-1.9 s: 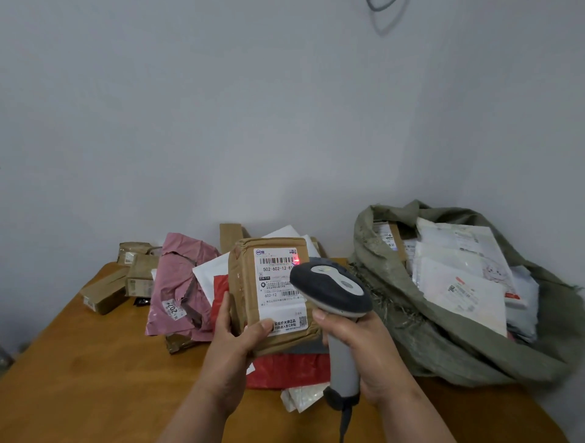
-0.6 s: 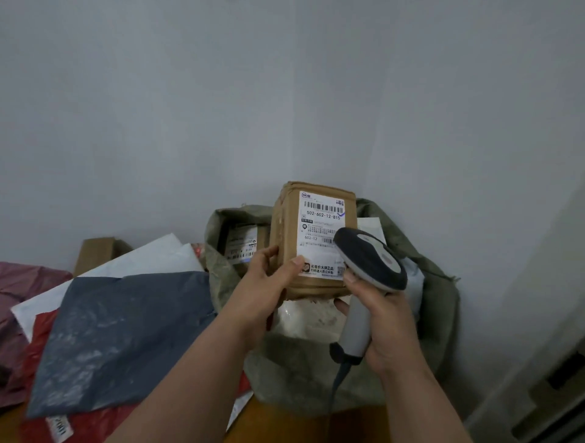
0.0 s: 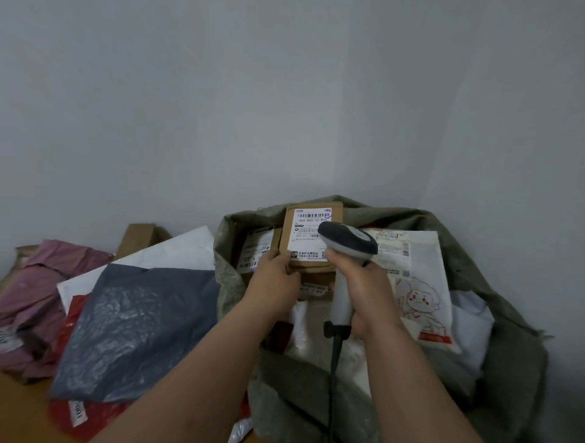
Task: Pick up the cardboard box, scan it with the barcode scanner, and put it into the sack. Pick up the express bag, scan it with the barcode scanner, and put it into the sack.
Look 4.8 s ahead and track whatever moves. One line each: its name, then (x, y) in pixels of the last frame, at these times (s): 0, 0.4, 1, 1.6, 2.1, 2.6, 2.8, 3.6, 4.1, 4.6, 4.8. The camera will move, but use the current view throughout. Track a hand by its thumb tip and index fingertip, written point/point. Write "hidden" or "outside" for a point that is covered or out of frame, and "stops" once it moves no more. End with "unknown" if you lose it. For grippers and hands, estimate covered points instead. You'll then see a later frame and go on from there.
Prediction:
cardboard box with white label: (311, 236) (304, 234) (293, 242) stops
handheld barcode scanner: (346, 260) (331, 253) (115, 370) (128, 385) (170, 364) (100, 348) (26, 377) outside outside outside outside
dark gray express bag: (137, 329) (137, 329) (137, 329) (137, 329) (178, 317) (130, 271) (37, 275) (44, 420) (35, 422) (6, 420) (4, 421)
left hand: (296, 268)/(292, 244) (289, 266)/(289, 246) (65, 359)/(75, 334) (72, 404)/(80, 348) (125, 369)/(142, 341) outside/(10, 273) outside outside outside outside outside
right hand: (324, 251)/(329, 251) (308, 244)/(317, 236) (81, 376)/(100, 373) (102, 380)/(119, 386) (151, 359)/(161, 362) (84, 340)/(83, 338) (14, 360)/(20, 359) outside outside outside outside

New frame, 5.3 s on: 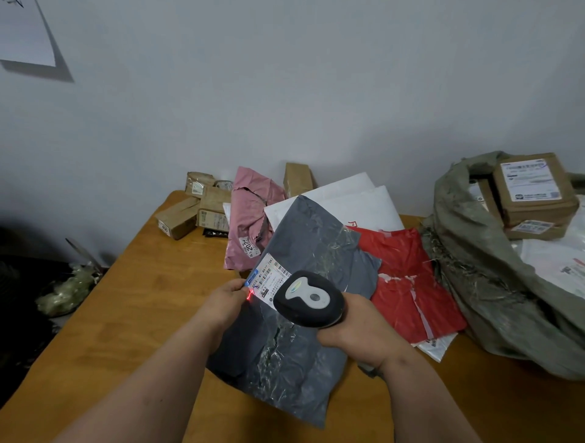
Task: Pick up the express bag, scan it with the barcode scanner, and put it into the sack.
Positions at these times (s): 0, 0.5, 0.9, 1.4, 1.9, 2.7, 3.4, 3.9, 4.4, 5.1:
handheld barcode scanner: (315, 308) (339, 301) (419, 280) outside outside outside (450, 299) (385, 285) (374, 282) (424, 337)
dark gray express bag: (294, 309) (299, 313) (350, 204) outside outside outside stops
red express bag: (409, 283) (409, 283) (409, 283) (409, 283) (409, 283) (409, 283) (409, 283) (355, 285) (358, 289) (350, 270)
left hand: (246, 289)/(261, 287) (267, 298)/(269, 296) (299, 198)/(307, 204) (493, 153)/(521, 136) outside outside/(581, 234) (357, 309)/(345, 293) (321, 288)/(305, 278) (325, 270)/(318, 260) (338, 307)/(350, 285)
right hand: (321, 338)/(321, 333) (341, 330)/(339, 322) (394, 301)/(416, 310) (582, 305)/outside outside outside (423, 309)/(427, 299) (369, 288)/(371, 291) (358, 286)/(361, 284) (396, 329)/(401, 328)

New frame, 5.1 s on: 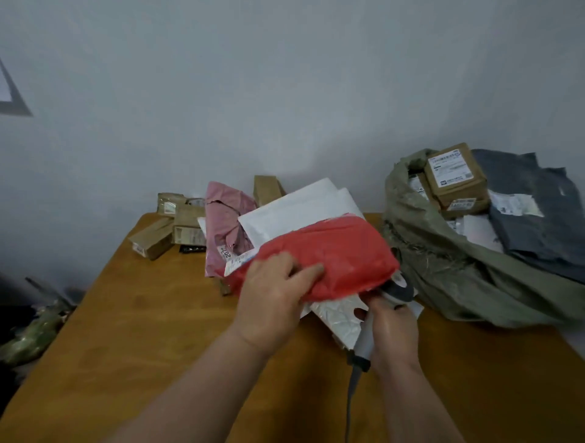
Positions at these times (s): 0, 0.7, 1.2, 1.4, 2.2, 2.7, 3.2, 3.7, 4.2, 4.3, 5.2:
handheld barcode scanner: (386, 301) (354, 329) (311, 373) (313, 378) (313, 383) (353, 354) (362, 344) (424, 325) outside outside (572, 209)
red express bag: (320, 258) (300, 358) (301, 357) (301, 357) (302, 360) (302, 365) (303, 352) (325, 307) (474, 179) (528, 155) (519, 215)
left hand: (310, 282)/(318, 263) (261, 399)/(251, 382) (245, 408)/(236, 406) (243, 406)/(243, 405) (244, 403)/(242, 401) (246, 380)/(244, 380) (255, 344)/(257, 358) (261, 287)/(265, 296) (424, 172)/(423, 168) (478, 151)/(485, 148) (525, 229)/(507, 204)
right hand: (363, 300)/(367, 297) (334, 331)/(339, 328) (289, 375)/(294, 387) (292, 377)/(295, 392) (292, 380)/(295, 396) (336, 359)/(338, 358) (344, 345)/(348, 346) (399, 323)/(399, 317) (582, 247)/outside outside (556, 204)/(554, 207)

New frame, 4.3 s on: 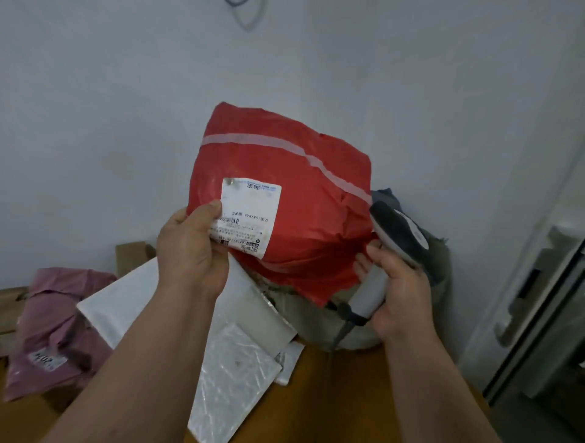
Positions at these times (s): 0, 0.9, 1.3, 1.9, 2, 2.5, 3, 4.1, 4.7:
handheld barcode scanner: (391, 253) (389, 224) (385, 220) (249, 320) (241, 332) (237, 350) (204, 319) (183, 354) (129, 378)
red express bag: (285, 199) (362, 234) stops
small white bubble mailer: (231, 382) (231, 382) (231, 382) (231, 382) (231, 382) (216, 388) (174, 328) (113, 361) (119, 352)
left hand: (224, 207)/(217, 206) (362, 248)/(347, 228) (347, 232)/(336, 217) (182, 342)/(167, 336) (169, 365)/(153, 361) (189, 383)/(181, 380) (143, 342)/(152, 324) (49, 427)/(37, 422) (71, 414)/(59, 410)
right hand: (362, 250)/(368, 241) (375, 222)/(378, 224) (370, 221)/(370, 223) (229, 329)/(235, 319) (221, 343)/(228, 334) (222, 358)/(228, 355) (183, 315)/(187, 319) (152, 354)/(172, 350) (91, 396)/(107, 392)

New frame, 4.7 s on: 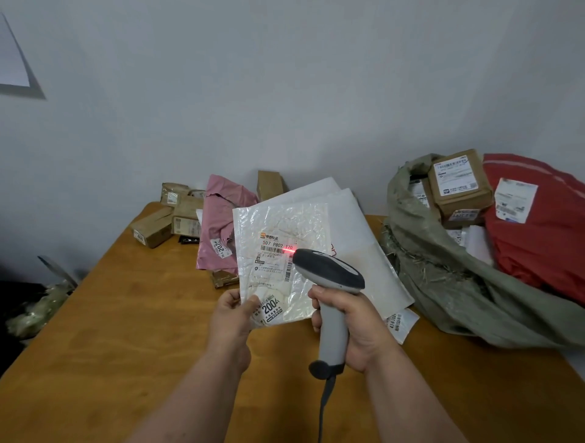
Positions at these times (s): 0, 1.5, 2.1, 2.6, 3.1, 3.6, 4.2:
handheld barcode scanner: (330, 290) (434, 279) outside (583, 238) (511, 242) (327, 269) (267, 252)
small white bubble mailer: (282, 263) (366, 241) (555, 201) (518, 205) stops
left hand: (258, 298)/(252, 291) (335, 267)/(334, 261) (533, 231)/(531, 200) (530, 234)/(519, 208) (439, 231)/(424, 208) (260, 286)/(247, 280) (215, 247)/(188, 247)
right hand: (308, 294)/(304, 294) (410, 275)/(411, 271) outside (560, 232)/(560, 229) (488, 237)/(485, 237) (306, 271)/(314, 265) (248, 255)/(255, 253)

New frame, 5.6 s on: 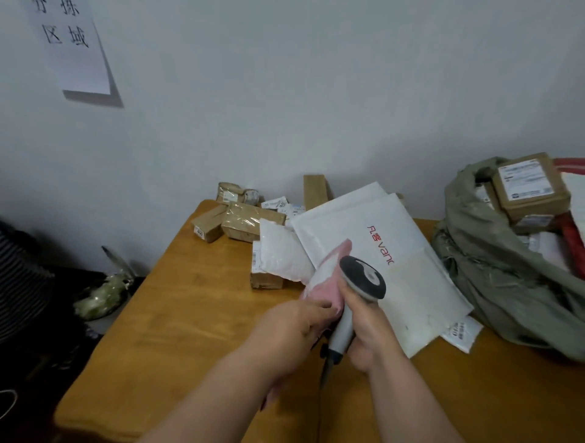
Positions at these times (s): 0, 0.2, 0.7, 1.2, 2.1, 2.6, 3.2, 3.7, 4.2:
handheld barcode scanner: (356, 292) (363, 308) (387, 364) (376, 375) (356, 332) (373, 330) (418, 317) (520, 302) outside
pink express bag: (318, 297) (314, 320) (315, 355) (314, 359) (304, 314) (316, 318) (342, 291) (426, 223) outside
left hand: (324, 317)/(346, 303) (337, 339)/(348, 332) (284, 371)/(267, 376) (293, 365)/(286, 360) (269, 288)/(284, 286) (283, 291)/(299, 289) (306, 272)/(317, 263) (377, 215)/(385, 204) outside
right hand: (338, 270)/(330, 280) (329, 322)/(326, 320) (355, 376)/(365, 369) (352, 377)/(361, 371) (355, 362)/(361, 359) (372, 361)/(378, 354) (404, 340)/(409, 334) (485, 307)/(496, 291) outside

